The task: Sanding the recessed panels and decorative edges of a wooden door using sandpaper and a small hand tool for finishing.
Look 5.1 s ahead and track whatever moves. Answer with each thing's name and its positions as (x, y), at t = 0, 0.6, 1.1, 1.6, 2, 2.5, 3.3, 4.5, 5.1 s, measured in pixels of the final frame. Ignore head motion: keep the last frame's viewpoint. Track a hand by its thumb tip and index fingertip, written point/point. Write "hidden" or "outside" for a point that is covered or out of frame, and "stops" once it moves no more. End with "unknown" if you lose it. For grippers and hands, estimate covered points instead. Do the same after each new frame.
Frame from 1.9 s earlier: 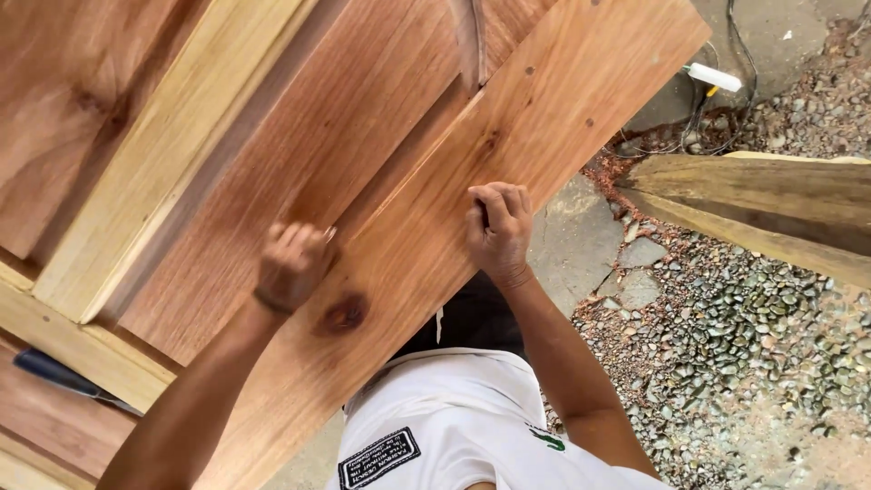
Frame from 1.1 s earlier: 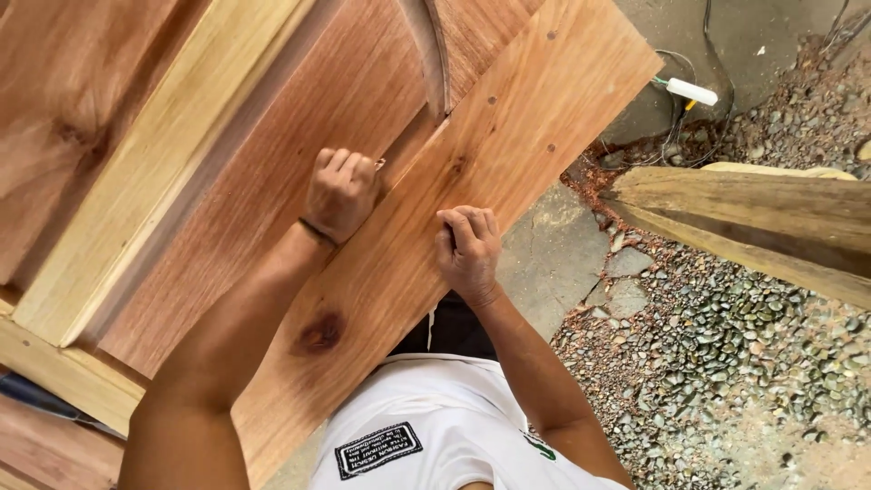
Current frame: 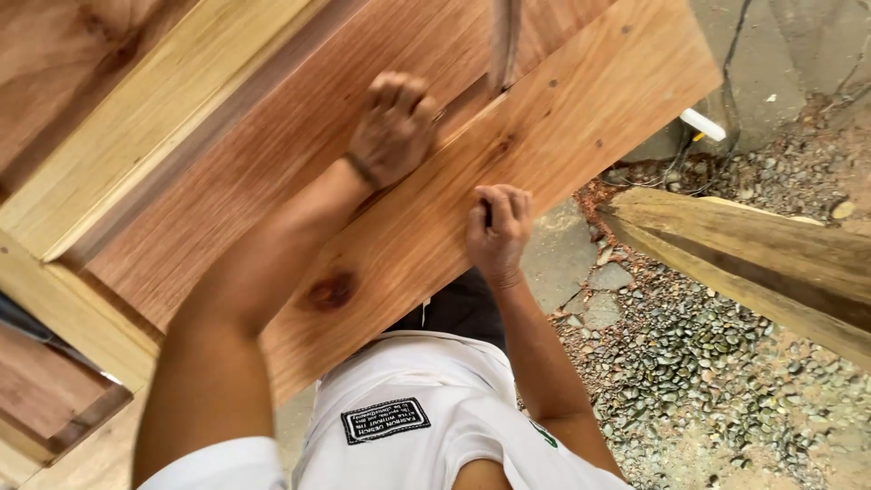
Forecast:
folded reddish-brown sandpaper: (435, 117) (326, 205) (404, 163) (382, 179) (484, 99) (470, 100) (437, 134) (399, 147) (430, 145)
left hand: (433, 120)/(426, 115) (339, 211)/(318, 206) (408, 161)/(397, 149) (390, 177)/(376, 166) (488, 98)/(476, 67) (484, 104)/(470, 79) (453, 129)/(437, 110) (418, 140)/(407, 133) (424, 150)/(420, 150)

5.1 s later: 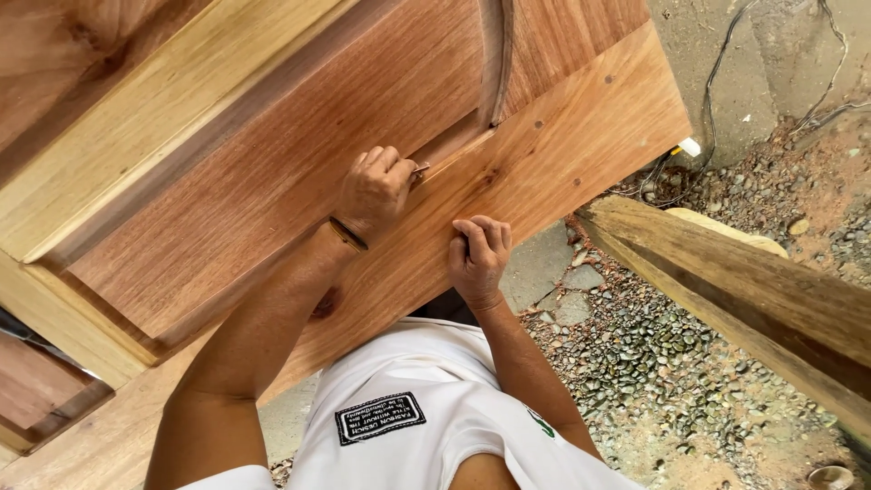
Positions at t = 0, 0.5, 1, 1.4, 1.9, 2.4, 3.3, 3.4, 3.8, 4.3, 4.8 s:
folded reddish-brown sandpaper: (418, 170) (410, 176) (447, 144) (489, 126) (477, 131) (480, 125) (481, 112) (464, 121) (492, 115) (460, 124) (388, 179)
left hand: (412, 174)/(408, 174) (404, 181)/(400, 180) (449, 144)/(440, 149) (473, 116)/(471, 130) (471, 127)/(462, 134) (470, 126)/(460, 130) (468, 116)/(472, 116) (455, 128)/(457, 126) (485, 110)/(474, 111) (458, 127)/(449, 124) (393, 179)/(376, 173)

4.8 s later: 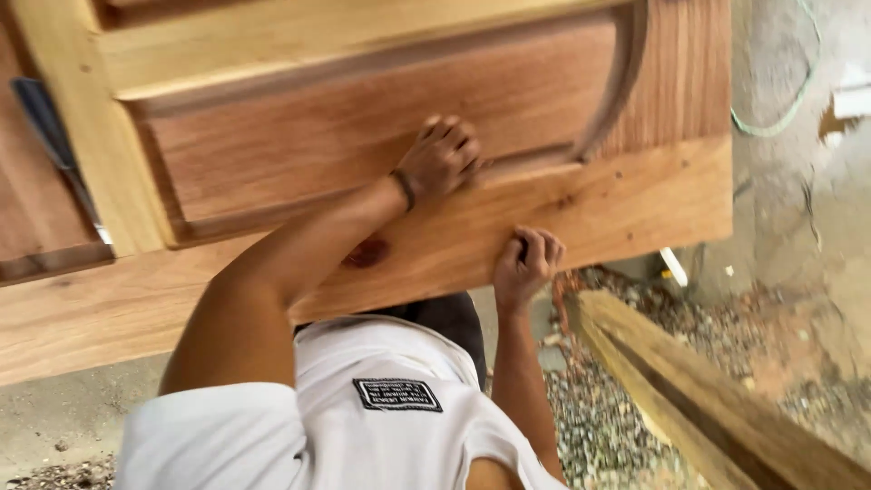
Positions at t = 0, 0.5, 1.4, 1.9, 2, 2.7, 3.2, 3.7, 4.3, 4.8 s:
folded reddish-brown sandpaper: (475, 166) (417, 181) (455, 183) (499, 162) (470, 167) (532, 161) (433, 166) (471, 182) (492, 179) (456, 177)
left hand: (479, 169)/(469, 156) (424, 182)/(421, 167) (458, 177)/(460, 164) (497, 163)/(489, 153) (475, 167)/(467, 156) (542, 165)/(533, 146) (438, 157)/(424, 153) (418, 204)/(390, 195) (376, 256)/(342, 251) (334, 250)/(303, 254)
right hand: (523, 243)/(517, 233) (524, 241)/(516, 231) (524, 242)/(516, 232) (524, 241)/(517, 232) (524, 240)/(517, 232) (526, 241)/(519, 233) (432, 210)/(442, 171) (488, 180)/(462, 173) (506, 180)/(480, 178) (476, 174)/(449, 173)

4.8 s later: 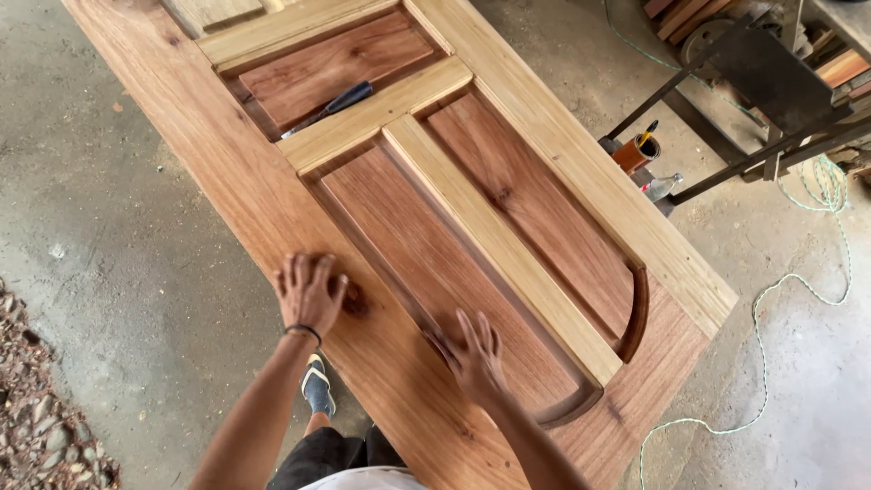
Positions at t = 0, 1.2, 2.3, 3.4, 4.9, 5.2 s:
folded reddish-brown sandpaper: (438, 342) (396, 283) (350, 231) (398, 289) (459, 366) (454, 361)
left hand: (343, 279)/(330, 259) (316, 235)/(293, 226) stops
right hand: (448, 355)/(439, 335) (404, 294)/(393, 276) (346, 238)/(344, 225) (395, 296)/(387, 278) (467, 379)/(455, 355) (462, 376)/(455, 354)

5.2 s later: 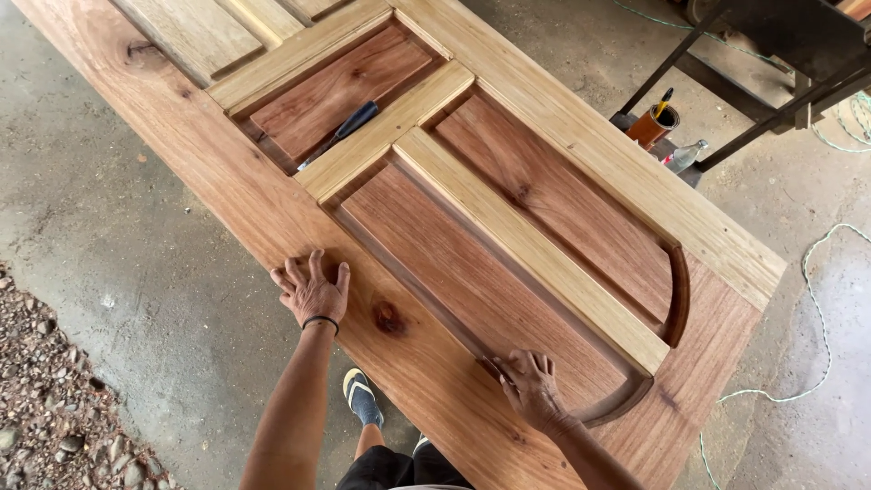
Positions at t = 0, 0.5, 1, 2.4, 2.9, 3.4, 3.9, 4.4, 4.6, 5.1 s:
folded reddish-brown sandpaper: (494, 367) (471, 345) (507, 383) (349, 237) (533, 420) (516, 396) (530, 407) (478, 358) (413, 296) (375, 261)
left hand: (343, 264)/(321, 253) (346, 267)/(322, 256) (342, 265)/(318, 258) (296, 221)/(279, 216) (407, 278)/(378, 252) (421, 333)/(416, 302) (387, 311)/(378, 284) (367, 293)/(356, 269) stops
right hand: (504, 382)/(495, 360) (485, 360)/(470, 337) (513, 395)/(498, 375) (365, 256)/(365, 245) (556, 430)/(533, 408) (535, 408)/(517, 383) (544, 418)/(531, 403) (492, 368)/(479, 350) (424, 307)/(412, 293) (387, 276)/(375, 256)

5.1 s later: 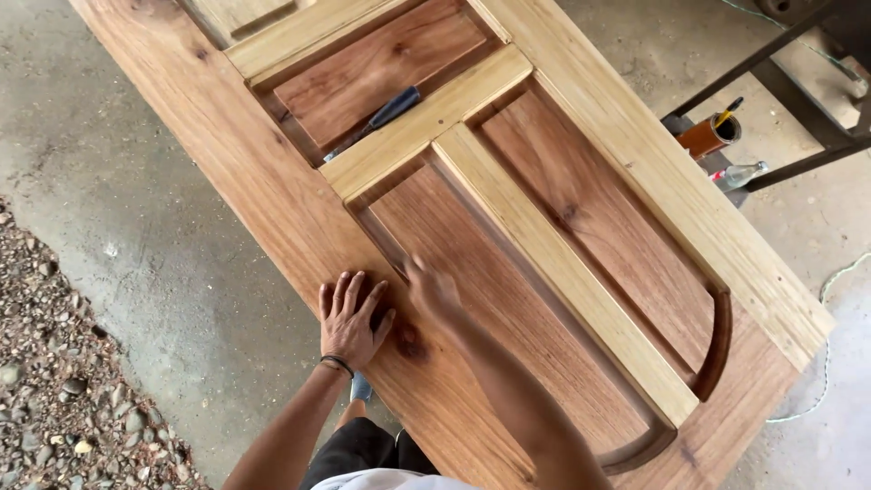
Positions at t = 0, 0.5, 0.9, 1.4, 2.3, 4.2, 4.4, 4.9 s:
folded reddish-brown sandpaper: (407, 271) (425, 298) (360, 215) (361, 226) (382, 213) (376, 228) (422, 280) (528, 425)
left hand: (394, 314)/(385, 284) (392, 315)/(382, 283) (389, 313)/(381, 282) (387, 317)/(378, 286) (393, 318)/(385, 289) (395, 315)/(387, 283) (395, 316)/(386, 285) (472, 392)/(448, 352)
right hand: (418, 288)/(407, 265) (435, 313)/(429, 291) (379, 213)/(364, 209) (376, 246)/(372, 224) (374, 220)/(375, 213) (413, 237)/(396, 240) (465, 285)/(436, 282) (531, 423)/(540, 439)

